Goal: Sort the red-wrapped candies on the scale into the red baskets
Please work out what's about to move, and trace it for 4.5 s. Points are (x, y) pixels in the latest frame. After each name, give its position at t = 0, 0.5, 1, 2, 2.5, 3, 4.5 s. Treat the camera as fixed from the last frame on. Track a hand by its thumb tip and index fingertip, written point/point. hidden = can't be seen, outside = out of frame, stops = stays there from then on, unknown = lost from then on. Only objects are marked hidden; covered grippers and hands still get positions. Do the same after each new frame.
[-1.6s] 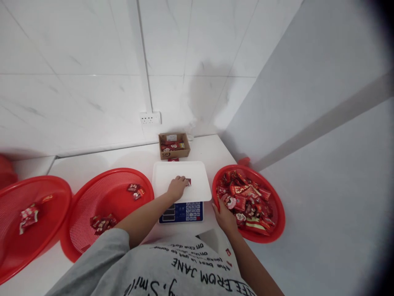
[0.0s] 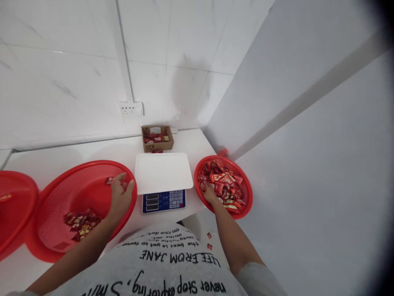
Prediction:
red and white wrapped candy: (124, 186) (119, 192) stops
round pink and white candy pack: (204, 187) (199, 183) (192, 179) (169, 177) stops
dark red candy packet with white emblem: hidden hidden (190, 181) (156, 195) (160, 195) (165, 169) (165, 169)
small orange-red candy: hidden hidden (197, 171) (149, 186) (151, 187) (155, 181) (158, 182)
left hand: (132, 181)/(126, 174) (150, 191)/(147, 188) (169, 191)/(169, 188) (154, 185)/(158, 184) (156, 185)/(160, 187) (161, 180)/(159, 177) (159, 202)/(159, 199)
right hand: (202, 190)/(203, 182) (204, 187)/(202, 184) (195, 176)/(195, 174) (176, 177)/(180, 172) (163, 198)/(167, 201) (180, 185)/(179, 182) unknown

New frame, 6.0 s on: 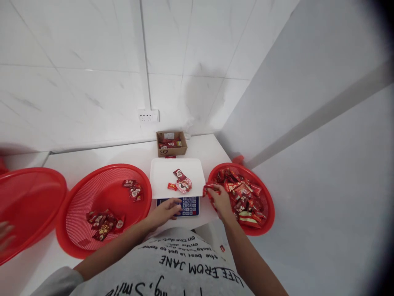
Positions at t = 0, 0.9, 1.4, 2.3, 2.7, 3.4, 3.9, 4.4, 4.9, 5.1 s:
flat red candy packet: (208, 190) (170, 178) (172, 178) (172, 178) (172, 178) (172, 178) (172, 178) (172, 178) (172, 178) (172, 174)
small orange-red candy: hidden (191, 205) (178, 206) (194, 182) (194, 182) (194, 182) (194, 182) (194, 182) (193, 182) (190, 179)
dark red patterned candy: hidden (194, 220) (187, 222) (196, 206) (180, 212) (181, 220) (171, 191) (176, 193) (178, 193) (178, 190)
left hand: (182, 206)/(182, 203) (175, 184)/(170, 176) (182, 209)/(179, 208) (176, 205)/(174, 206) (182, 205)/(180, 210) (186, 209)/(177, 215) (174, 192)/(172, 191) (173, 191)/(170, 187) (177, 195)/(176, 179) (178, 192)/(178, 177)
right hand: (208, 189)/(209, 186) (191, 208)/(191, 202) (179, 209)/(180, 203) (189, 193)/(190, 198) (177, 212)/(176, 196) (180, 217)/(182, 224) (199, 202)/(200, 208) (203, 205)/(202, 210) (193, 188)/(192, 180) (189, 188)/(188, 180)

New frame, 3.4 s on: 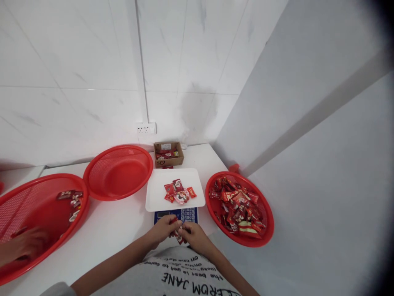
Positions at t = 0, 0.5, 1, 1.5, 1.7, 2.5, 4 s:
red plastic mesh basket: (119, 173) (119, 173) (119, 173) (119, 173) (119, 173) (119, 173) (171, 180)
dark red patterned candy: (180, 234) (169, 203) (174, 204) (176, 205) (176, 202) (177, 200) hidden
left hand: (185, 221)/(176, 227) (172, 204)/(170, 202) (171, 202)/(169, 198) (175, 206)/(174, 190) (176, 203)/(176, 187) (178, 197)/(175, 181) (141, 217)/(152, 217)
right hand: (179, 230)/(181, 237) (198, 213)/(199, 219) (202, 216)/(201, 221) (191, 199)/(190, 190) (187, 199)/(186, 190) (193, 190)/(192, 184) (207, 199)/(202, 186)

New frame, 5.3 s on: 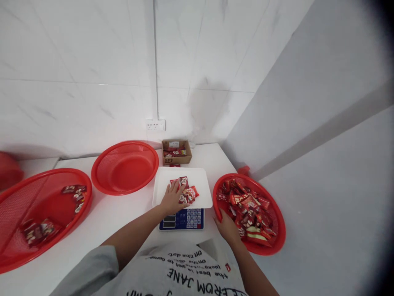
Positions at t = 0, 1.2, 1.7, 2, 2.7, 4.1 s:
round pink and white candy pack: (188, 195) (188, 195) (190, 192) (196, 192) (191, 186) (134, 179)
dark red candy packet with white emblem: (183, 181) (183, 181) (184, 179) (185, 178) hidden (133, 183)
flat red candy packet: (174, 183) hidden (130, 181) stops
left hand: (187, 204)/(184, 185) (147, 174)/(143, 169) (190, 202)/(190, 184) (198, 201)/(198, 185) (193, 186)/(193, 182) (203, 197)/(200, 193)

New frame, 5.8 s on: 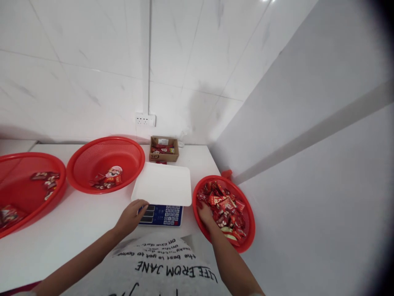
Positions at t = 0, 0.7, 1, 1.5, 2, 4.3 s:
dark red candy packet with white emblem: hidden hidden hidden hidden (208, 200) (165, 180)
left hand: (146, 206)/(149, 206) (170, 209)/(171, 211) (177, 210)/(177, 212) (181, 210)/(181, 212) (188, 210)/(186, 207) (160, 196)/(164, 188)
right hand: (200, 203)/(199, 198) (200, 216)/(196, 208) (204, 226)/(194, 210) (201, 211)/(196, 208) (208, 197)/(208, 195) (188, 193)/(189, 187)

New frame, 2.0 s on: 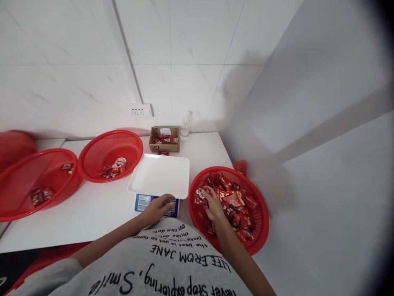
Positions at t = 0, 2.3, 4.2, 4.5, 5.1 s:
dark red candy packet with white emblem: (201, 195) (151, 171) stops
left hand: (174, 204)/(175, 200) (132, 190)/(139, 181) (138, 204)/(144, 202) (139, 205)/(145, 203) (140, 206)/(146, 204)
right hand: (201, 191)/(203, 189) (179, 186)/(182, 179) unknown

